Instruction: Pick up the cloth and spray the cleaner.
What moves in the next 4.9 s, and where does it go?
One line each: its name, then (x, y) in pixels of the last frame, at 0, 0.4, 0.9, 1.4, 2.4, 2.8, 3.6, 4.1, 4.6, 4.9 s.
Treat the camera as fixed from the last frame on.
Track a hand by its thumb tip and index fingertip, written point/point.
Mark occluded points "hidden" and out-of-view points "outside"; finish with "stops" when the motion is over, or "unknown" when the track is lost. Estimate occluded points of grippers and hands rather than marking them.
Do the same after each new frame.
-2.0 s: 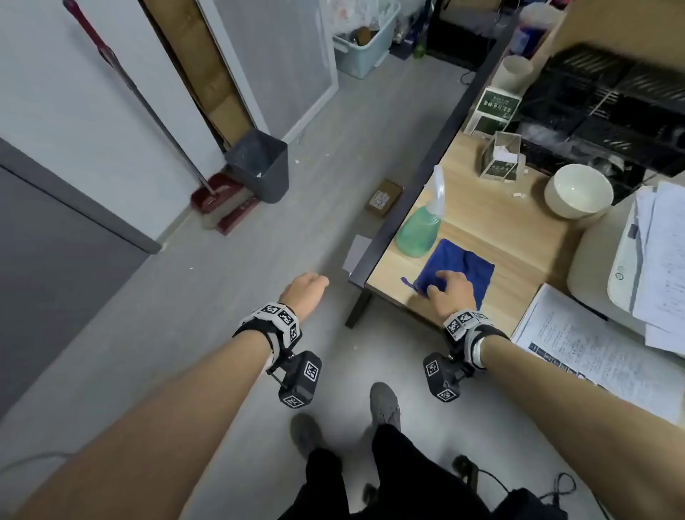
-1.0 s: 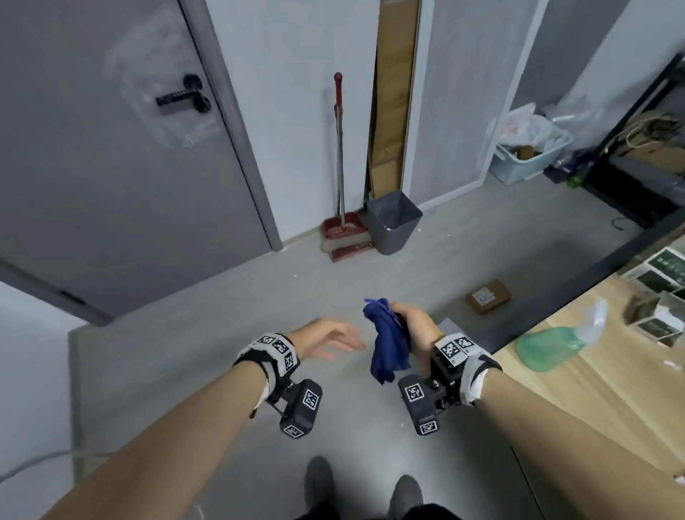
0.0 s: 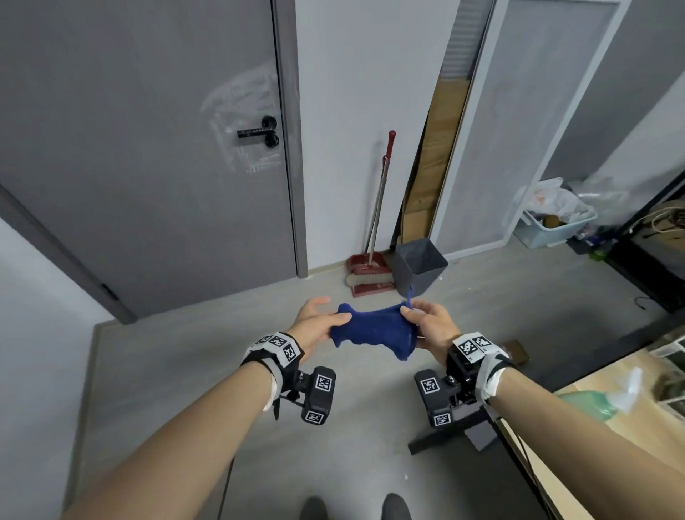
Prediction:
blue cloth: (375, 328) (402, 345) (461, 342) (476, 342) (453, 315) (436, 284) (430, 242) (421, 248) (444, 257) (489, 307)
green spray bottle: (594, 403) (594, 403) (594, 403) (594, 403) (541, 376) (501, 363) (485, 352) (485, 309) (537, 352) (619, 403)
left hand: (348, 317)/(332, 300) (372, 346)/(379, 338) (454, 355)/(455, 338) (484, 328)/(476, 331) (450, 293)/(451, 303) (434, 260)/(436, 270) (416, 213)/(429, 221) (420, 222)/(431, 227) (437, 228)/(445, 231) (489, 281)/(494, 286)
right hand: (402, 310)/(399, 308) (426, 354)/(416, 330) (456, 331)/(462, 333) (616, 329)/(609, 318) (532, 318)/(527, 304) (481, 299)/(463, 284) (460, 285)/(443, 282) (459, 241)/(443, 246) (512, 292)/(509, 302) (597, 351)/(606, 370)

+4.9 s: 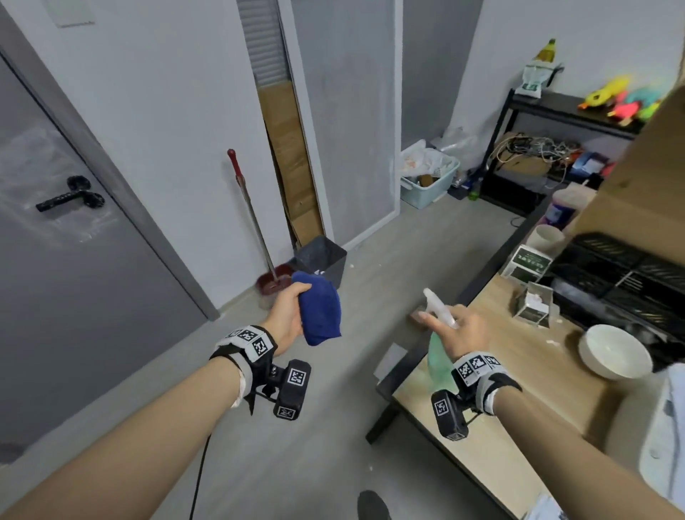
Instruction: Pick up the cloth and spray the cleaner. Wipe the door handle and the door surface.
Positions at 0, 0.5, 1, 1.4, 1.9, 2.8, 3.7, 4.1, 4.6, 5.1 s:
blue cloth: (319, 309) (365, 335) (283, 367) (122, 380) (35, 343) (75, 164) (49, 204) (75, 193) (73, 189) (74, 180)
green spray bottle: (440, 354) (463, 356) (452, 354) hidden hidden hidden hidden hidden hidden hidden
left hand: (308, 285)/(321, 286) (355, 319)/(367, 322) (283, 362)/(291, 341) (108, 379)/(116, 366) (22, 330)/(44, 323) (18, 219)/(25, 215) (33, 216)/(39, 209) (45, 209)/(40, 207) stops
right hand: (420, 311)/(433, 324) (465, 327)/(469, 327) (301, 327)/(302, 336) (149, 341)/(167, 349) (55, 344)/(59, 333) (73, 168)/(77, 164) (60, 210)/(48, 204) (90, 198)/(77, 195) (84, 200)/(79, 195) (76, 181)/(80, 175)

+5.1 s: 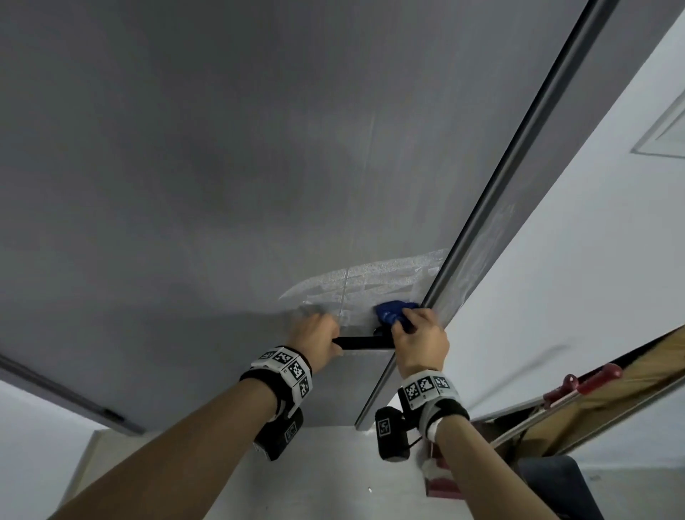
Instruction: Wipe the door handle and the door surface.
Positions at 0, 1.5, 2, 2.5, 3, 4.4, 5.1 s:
blue cloth: (393, 315) (414, 326) (377, 305) (425, 284) (348, 289) (299, 296) (304, 305)
left hand: (340, 346)/(335, 344) (342, 352)/(330, 349) (314, 318)/(330, 311) (264, 272)/(289, 221) (256, 269)/(288, 222) (245, 279)/(258, 225) (257, 286)/(231, 243)
right hand: (396, 322)/(403, 311) (413, 339)/(410, 336) (385, 309)/(390, 305) (440, 284)/(442, 282) (359, 290)/(361, 291) (305, 298)/(305, 294) (272, 326)/(290, 299)

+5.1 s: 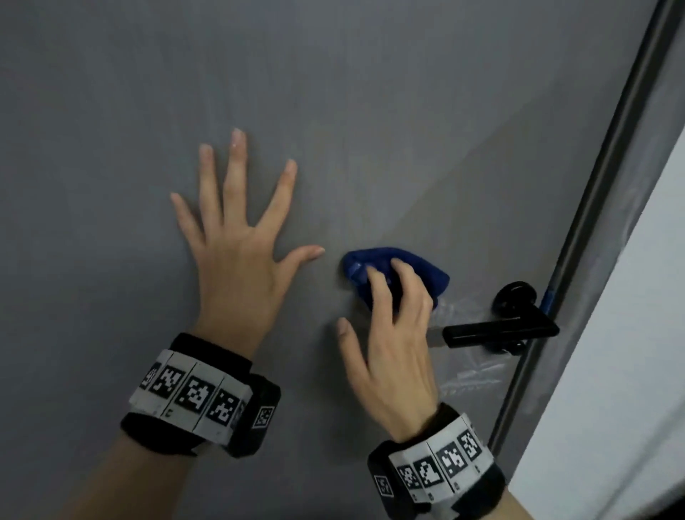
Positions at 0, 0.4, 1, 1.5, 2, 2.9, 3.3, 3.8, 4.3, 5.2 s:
blue cloth: (394, 274) (395, 310) (399, 314) (424, 337) (416, 369) (444, 402) (462, 399) (453, 393) (467, 393) (568, 365)
left hand: (322, 250)/(289, 165) (331, 290)/(313, 221) (322, 332)/(313, 243) (318, 341)/(307, 258) (299, 356)/(282, 266) (328, 410)/(320, 338) (348, 407)/(334, 336) (364, 404)/(358, 329) (359, 400)/(356, 328) (481, 363)/(476, 316)
right hand: (346, 321)/(371, 270) (363, 354)/(372, 315) (362, 365)/(381, 309) (380, 387)/(403, 330) (393, 414)/(398, 367) (415, 446)/(421, 411) (444, 435)/(444, 406) (430, 435)/(437, 419) (433, 428)/(456, 377) (555, 371)/(564, 361)

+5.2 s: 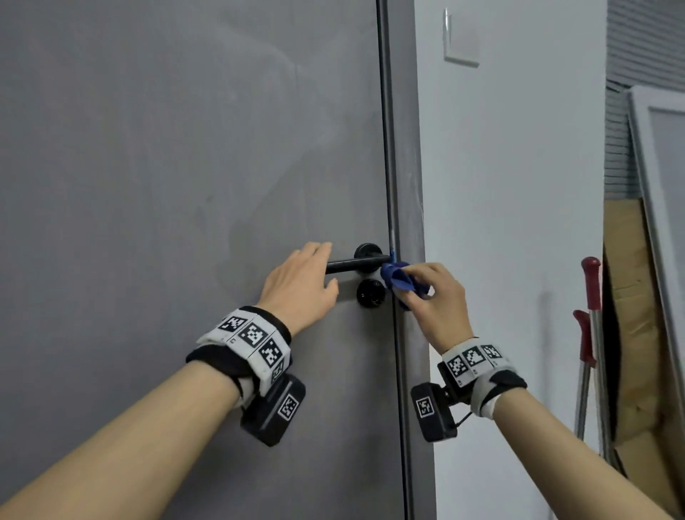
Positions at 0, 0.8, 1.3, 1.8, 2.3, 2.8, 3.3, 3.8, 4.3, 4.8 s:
blue cloth: (401, 280) (398, 309) (353, 326) (374, 312) (431, 225) (415, 333) (412, 271) (412, 387) (412, 349) (409, 321)
left hand: (336, 277)/(330, 251) (350, 268)/(334, 280) (335, 265)/(327, 284) (337, 266)/(327, 286) (337, 261)/(330, 275) (337, 262)/(331, 275) (338, 264)/(329, 275) (335, 263)/(328, 274) (336, 262)/(329, 275) (340, 263)/(337, 274)
right hand: (396, 287)/(398, 277) (407, 318)/(401, 305) (358, 336)/(356, 322) (372, 310)/(377, 310) (442, 235)/(434, 218) (406, 357)/(412, 321) (392, 295)/(404, 265) (395, 420)/(404, 389) (397, 374)/(400, 339) (399, 340)/(400, 309)

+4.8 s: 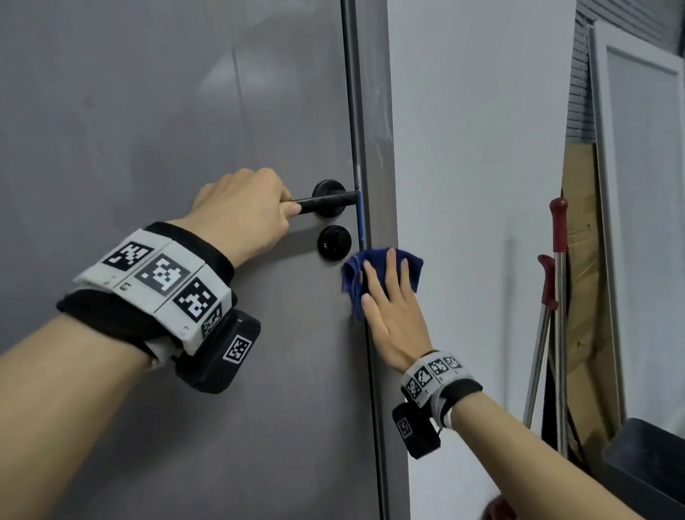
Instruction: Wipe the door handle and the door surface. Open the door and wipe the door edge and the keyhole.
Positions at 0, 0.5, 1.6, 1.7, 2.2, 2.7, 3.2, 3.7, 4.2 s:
blue cloth: (380, 274) (380, 191) (367, 16) outside outside (362, 198) (402, 244) (602, 179) outside
gray door with black handle: (177, 198) (177, 198) (177, 198) (177, 198) (177, 198) (177, 198) (127, 117) (84, 46) outside
left hand: (295, 200)/(292, 216) (298, 205)/(280, 219) outside outside outside (312, 195)/(293, 208) (311, 231)/(300, 233) (356, 231)/(329, 245) outside/(643, 246)
right hand: (369, 296)/(369, 262) (370, 212)/(366, 177) (360, 41)/(355, 15) outside outside (386, 224)/(364, 185) (417, 255)/(401, 223) (604, 187)/(590, 151) outside

